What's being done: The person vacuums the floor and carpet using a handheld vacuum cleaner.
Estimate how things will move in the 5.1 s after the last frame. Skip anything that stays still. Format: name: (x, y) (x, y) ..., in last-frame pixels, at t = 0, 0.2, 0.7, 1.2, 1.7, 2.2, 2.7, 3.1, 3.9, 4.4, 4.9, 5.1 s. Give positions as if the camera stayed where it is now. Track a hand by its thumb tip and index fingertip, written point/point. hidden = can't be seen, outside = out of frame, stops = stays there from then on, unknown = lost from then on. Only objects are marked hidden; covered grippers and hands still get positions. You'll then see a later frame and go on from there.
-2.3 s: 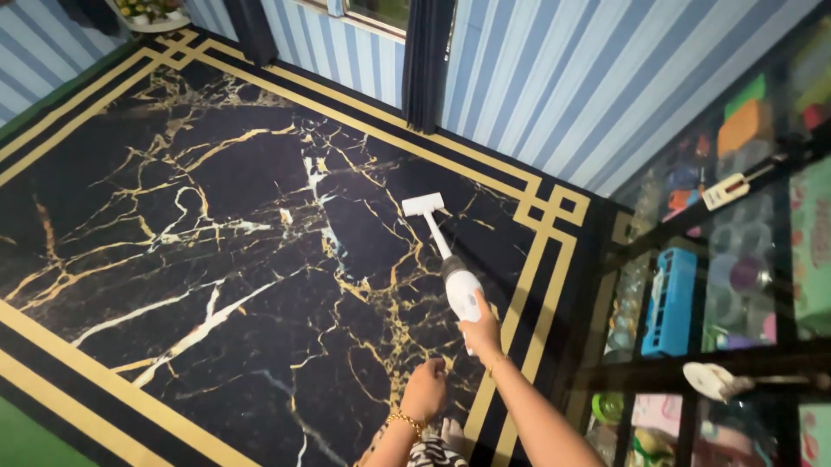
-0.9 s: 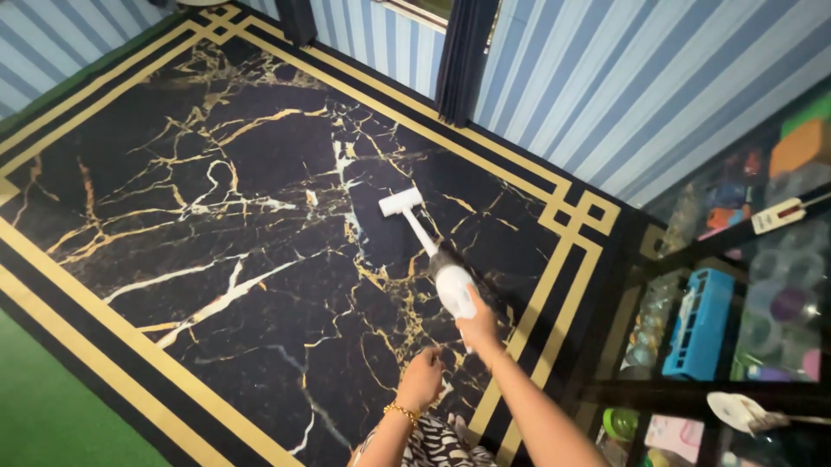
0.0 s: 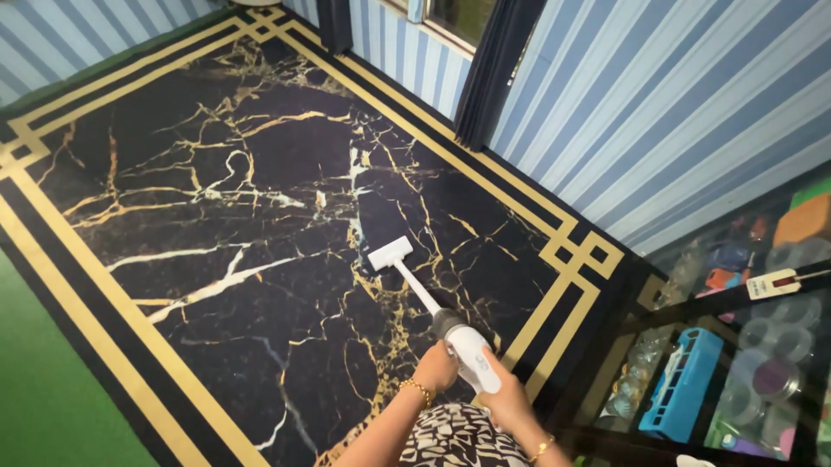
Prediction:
white handheld stick vacuum cleaner: (445, 322) (437, 311) (400, 241) (427, 293) (412, 253) (407, 199) (428, 277) (425, 242) (437, 234) (444, 272) (448, 193) (449, 207)
left hand: (457, 356)/(448, 345) (443, 354)/(440, 342) (409, 330)/(409, 320) (422, 330)/(416, 317) (405, 315)/(404, 298) (393, 300)/(388, 287) (418, 319)/(418, 308) (410, 310)/(413, 300) (407, 296)/(410, 285) (441, 300)/(445, 288) (406, 278)/(409, 267) (405, 282)/(405, 270)
right hand: (487, 398)/(484, 348) (473, 382)/(472, 337) (424, 290)/(426, 258) (453, 359)/(464, 322) (430, 297)/(439, 283) (417, 229)/(424, 220) (440, 326)/(449, 314) (429, 285)/(441, 272) (442, 274)/(452, 265) (443, 321)/(458, 307) (448, 223)/(458, 216) (448, 238)/(458, 230)

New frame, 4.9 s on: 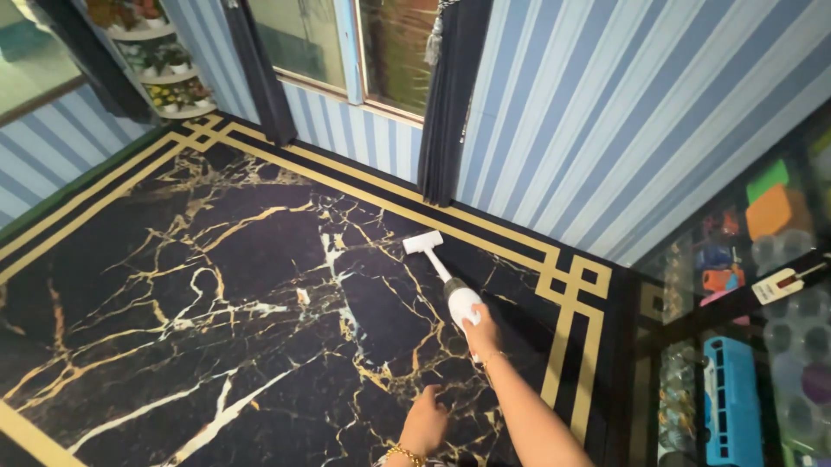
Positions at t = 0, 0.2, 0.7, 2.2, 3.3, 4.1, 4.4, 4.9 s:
white handheld stick vacuum cleaner: (454, 288) (460, 303) (500, 400) (509, 377) (528, 389) (517, 315) (536, 344) outside
left hand: (440, 404)/(438, 387) (441, 412)/(436, 394) (501, 446)/(491, 429) (497, 424)/(489, 405) (508, 439)/(502, 422) (493, 427)/(486, 412) (498, 452)/(489, 431) outside
right hand: (464, 321)/(472, 309) (469, 338)/(477, 325) (518, 462)/(527, 439) (521, 434)/(535, 413) (544, 455)/(557, 440) (526, 354)/(535, 346) (548, 389)/(556, 378) outside

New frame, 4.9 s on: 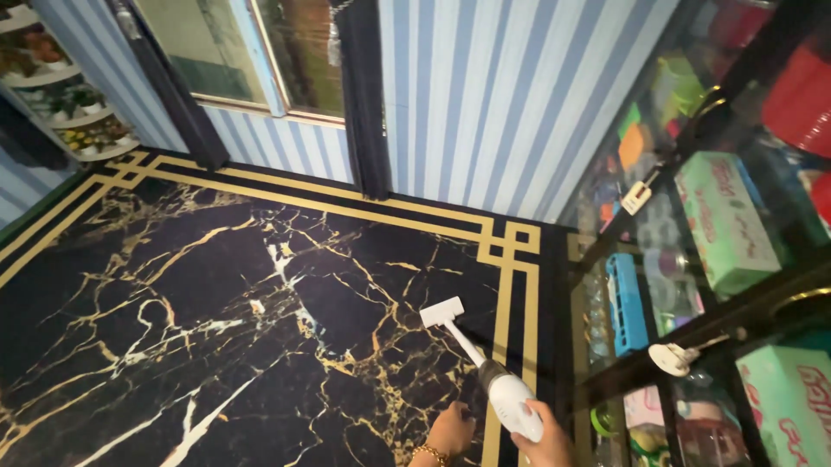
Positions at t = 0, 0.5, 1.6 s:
white handheld stick vacuum cleaner: (491, 374) (480, 322) (503, 379)
left hand: (471, 419)/(464, 407) (474, 413)/(465, 399) (496, 435)/(488, 419)
right hand: (515, 432)/(526, 400) (493, 371)/(498, 347) (514, 448)/(525, 420)

